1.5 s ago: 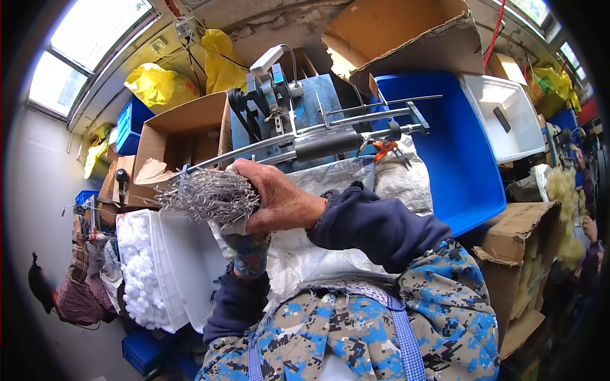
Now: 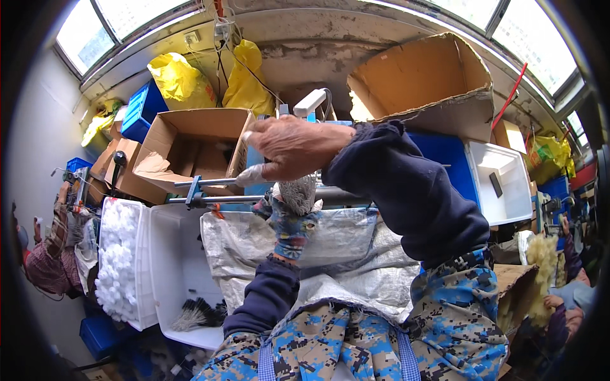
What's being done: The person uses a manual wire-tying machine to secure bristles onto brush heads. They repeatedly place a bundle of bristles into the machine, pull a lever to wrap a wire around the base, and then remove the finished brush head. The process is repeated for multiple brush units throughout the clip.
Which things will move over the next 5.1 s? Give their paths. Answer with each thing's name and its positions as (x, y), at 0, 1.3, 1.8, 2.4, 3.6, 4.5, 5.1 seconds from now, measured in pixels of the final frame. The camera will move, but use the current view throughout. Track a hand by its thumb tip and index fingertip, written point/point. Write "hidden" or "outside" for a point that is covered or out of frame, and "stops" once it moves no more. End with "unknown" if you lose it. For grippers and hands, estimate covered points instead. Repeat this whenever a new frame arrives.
tight bundle of thin wire brushes: (296, 193) (290, 196) (292, 195) (265, 246) (339, 260) (460, 228) (458, 218)
left hand: (321, 207)/(290, 185) (322, 210)/(290, 185) (312, 207)/(283, 189) (273, 249)/(256, 229) (326, 282)/(339, 271) (452, 222)/(451, 217) (447, 206)/(445, 196)
right hand: (253, 179)/(256, 142) (276, 195)/(269, 171) (292, 179)/(296, 137) (224, 282)/(243, 222) (353, 232)/(329, 235) (455, 209)/(450, 202) (448, 208)/(451, 194)

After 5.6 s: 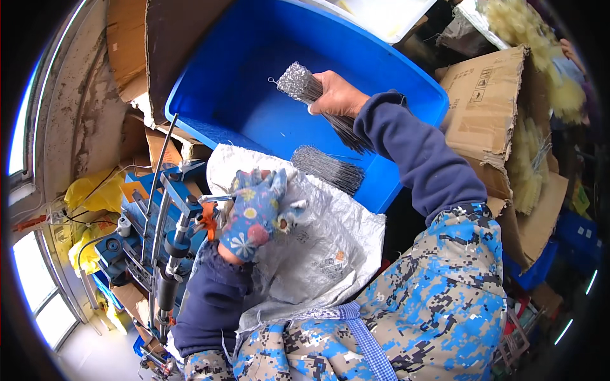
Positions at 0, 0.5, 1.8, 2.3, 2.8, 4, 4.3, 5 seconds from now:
tight bundle of thin wire brushes: (324, 105) (328, 150) (333, 155) (335, 152) (335, 152) hidden hidden hidden
left hand: (290, 202)/(288, 172) (293, 245)/(294, 224) (279, 233)/(267, 203) (254, 273)/(245, 245) (250, 285)/(241, 266) (273, 353)/(276, 350) (264, 313)/(268, 311) (267, 301)/(266, 304)
right hand: (311, 110)/(304, 99) (325, 156)/(331, 142) (347, 139)/(350, 139) (352, 123)/(361, 130) (365, 109)/(372, 118) (227, 307)/(212, 309) (229, 307)/(214, 307) (230, 314)/(219, 311)

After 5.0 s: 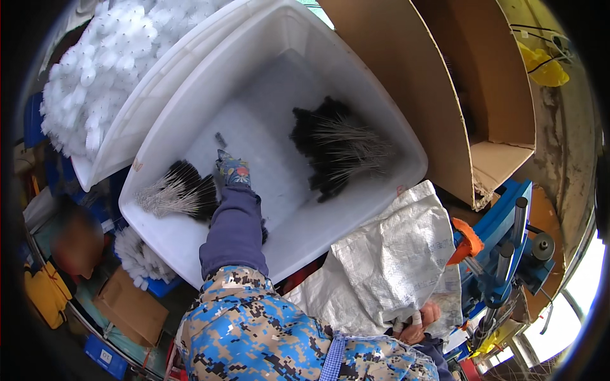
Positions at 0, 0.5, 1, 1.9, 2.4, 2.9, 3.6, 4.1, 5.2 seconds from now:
fanned bunch of black-bristled wire brushes: (341, 148) (341, 148) (339, 138) (266, 160) (422, 322) (411, 301) (412, 305) (409, 309) (462, 373)
left hand: (234, 159)/(225, 151) (333, 170)/(317, 138) (356, 151)/(366, 127) (294, 171)/(303, 144) (428, 341)/(438, 340) (407, 326)/(424, 316) (313, 167)/(305, 158) (308, 180)/(305, 176) (428, 369)/(448, 365)
right hand: (403, 318)/(415, 311) (397, 317)/(411, 310) (399, 318)/(409, 313) (397, 308)/(409, 300) (457, 340)/(457, 314) (392, 339)/(438, 311) (401, 333)/(424, 309) (400, 337)/(427, 308) (437, 371)/(462, 370)

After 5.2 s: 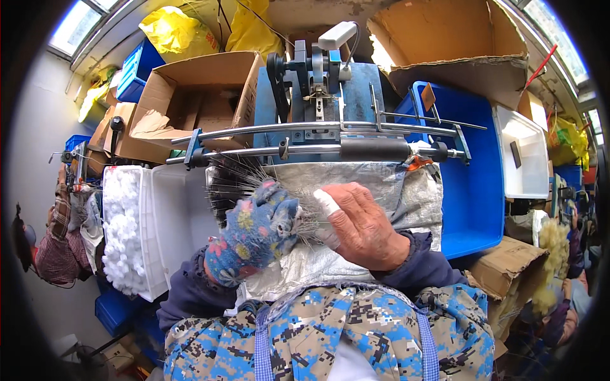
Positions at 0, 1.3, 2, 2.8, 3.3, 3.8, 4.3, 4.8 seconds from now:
fanned bunch of black-bristled wire brushes: (262, 202) (296, 172) stops
sliding machine carriage with dark grip: (375, 150) (375, 150) (375, 150) (346, 151) (351, 154) (366, 154) stops
single black-tipped wire brush: hidden (390, 93) (380, 90) (362, 87) (365, 86) (382, 89) hidden hidden
single black-tipped wire brush: hidden hidden hidden (264, 204) (243, 209) (265, 233) (347, 210) (387, 103)
left hand: (288, 234)/(295, 212) (234, 216)/(242, 204) (229, 212)/(236, 202) (221, 219)/(231, 205) (195, 227)/(194, 213) (195, 233)/(204, 226) (342, 242)/(361, 219) (291, 215)/(300, 184)
right hand: (329, 228)/(321, 199) (358, 94)/(357, 91) (359, 104)/(364, 85) (340, 115)/(353, 89) (352, 120)/(362, 94) (402, 105)/(396, 102) (348, 237)/(338, 206) (371, 101)/(366, 95)

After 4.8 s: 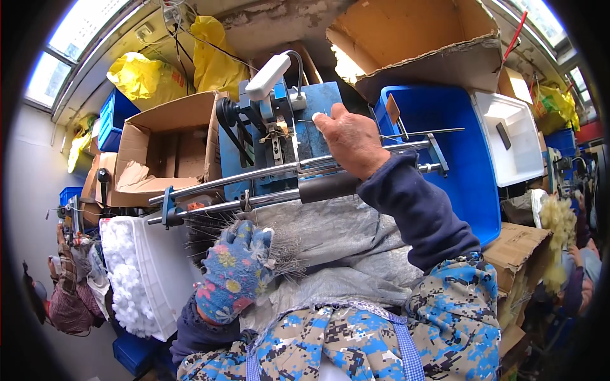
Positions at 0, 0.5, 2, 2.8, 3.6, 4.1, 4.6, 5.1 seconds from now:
sliding machine carriage with dark grip: (335, 186) (335, 186) (336, 187) (337, 186) (337, 186) (337, 186) (321, 189) (322, 188)
single black-tipped wire brush: (348, 128) (346, 114) (341, 111) hidden hidden hidden hidden hidden
single black-tipped wire brush: hidden (255, 260) (272, 268) (289, 250) (348, 115) (344, 109) (332, 111) (331, 112)
single black-tipped wire brush: hidden hidden hidden hidden hidden (252, 250) (269, 258) (268, 274)
left hand: (265, 263)/(268, 234) (202, 283)/(204, 271) (221, 277)/(213, 271) (250, 262)/(246, 247) (185, 256)/(185, 245) (212, 262)/(208, 257) (221, 268)/(215, 261) (209, 282)/(201, 272)
right hand: (330, 129)/(325, 124) (314, 123)/(313, 121) (333, 143)/(337, 120) (312, 254)/(294, 237) (318, 123)/(316, 119) (316, 123)/(318, 112) (310, 148)/(321, 122) (315, 146)/(322, 126)

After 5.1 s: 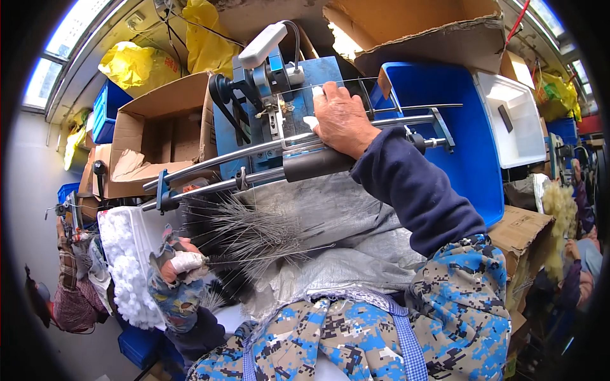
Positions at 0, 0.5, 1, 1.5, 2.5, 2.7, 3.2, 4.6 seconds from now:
sliding machine carriage with dark grip: (321, 164) (335, 161) (335, 161) (335, 161) (335, 161) (335, 161) (335, 161) (276, 173)
single black-tipped wire brush: (329, 85) (408, 179) (358, 110) (351, 83) (349, 83) (350, 83) (343, 80) (302, 88)
single black-tipped wire brush: (267, 256) (254, 266) (250, 220) (251, 225) (264, 238) (268, 236) (268, 237) (269, 245)
left hand: (205, 268)/(196, 258) (193, 272)/(190, 264) (188, 216)/(184, 189) (179, 214)/(180, 207) (210, 264)/(209, 253) (218, 260)/(217, 250) (223, 257)/(224, 248) (223, 262)/(222, 255)
right hand: (313, 121)/(320, 100) (390, 187)/(382, 179) (333, 117)/(326, 111) (310, 96)/(309, 93) (304, 94)/(304, 96) (304, 95)/(304, 96) (302, 94)/(301, 96) (272, 131)/(284, 98)

